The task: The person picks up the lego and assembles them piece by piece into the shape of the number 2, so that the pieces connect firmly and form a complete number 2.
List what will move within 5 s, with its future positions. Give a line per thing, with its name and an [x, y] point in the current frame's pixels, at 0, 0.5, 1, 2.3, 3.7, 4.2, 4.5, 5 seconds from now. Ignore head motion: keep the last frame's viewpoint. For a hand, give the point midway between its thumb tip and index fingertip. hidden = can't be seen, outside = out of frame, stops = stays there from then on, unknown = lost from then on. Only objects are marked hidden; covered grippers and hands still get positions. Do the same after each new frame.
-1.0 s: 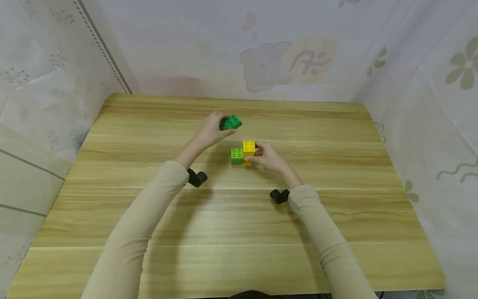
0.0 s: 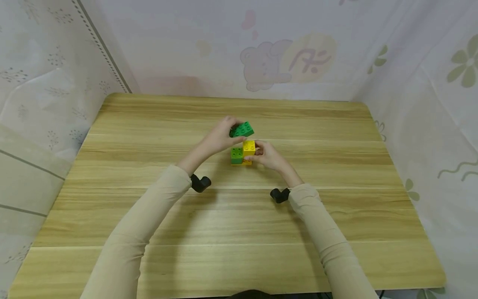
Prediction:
green 2x4 lego brick: [243, 130] [245, 135] [245, 139] [246, 143] stops
left hand: [239, 131] [242, 137] [242, 140] [242, 144] stops

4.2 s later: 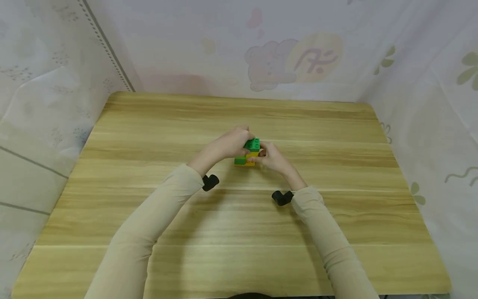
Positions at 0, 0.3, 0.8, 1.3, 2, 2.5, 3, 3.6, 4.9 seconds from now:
left hand: [246, 148] [245, 149] [246, 147] [245, 147] [246, 149] [245, 146] [234, 146] [232, 155] [231, 155]

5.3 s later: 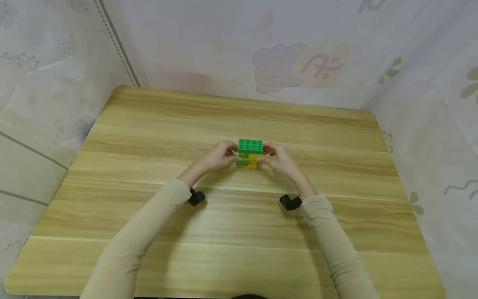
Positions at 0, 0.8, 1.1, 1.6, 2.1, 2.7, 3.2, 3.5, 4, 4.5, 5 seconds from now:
green 2x4 lego brick: [250, 146] [250, 137] [250, 135] [251, 132] [251, 127] [251, 125] [251, 124] [251, 124] [251, 124] [249, 126] [247, 128]
yellow and green lego assembly: [248, 160] [248, 155] [248, 154] [248, 152] [248, 148] stops
left hand: [235, 156] [235, 149] [236, 147] [236, 145] [236, 142] [237, 139] [237, 139] [237, 139] [237, 140] [237, 142] [235, 138]
right hand: [251, 153] [252, 146] [252, 144] [251, 142] [252, 139] [251, 136] [251, 135] [251, 134] [248, 135] [249, 139] [248, 141]

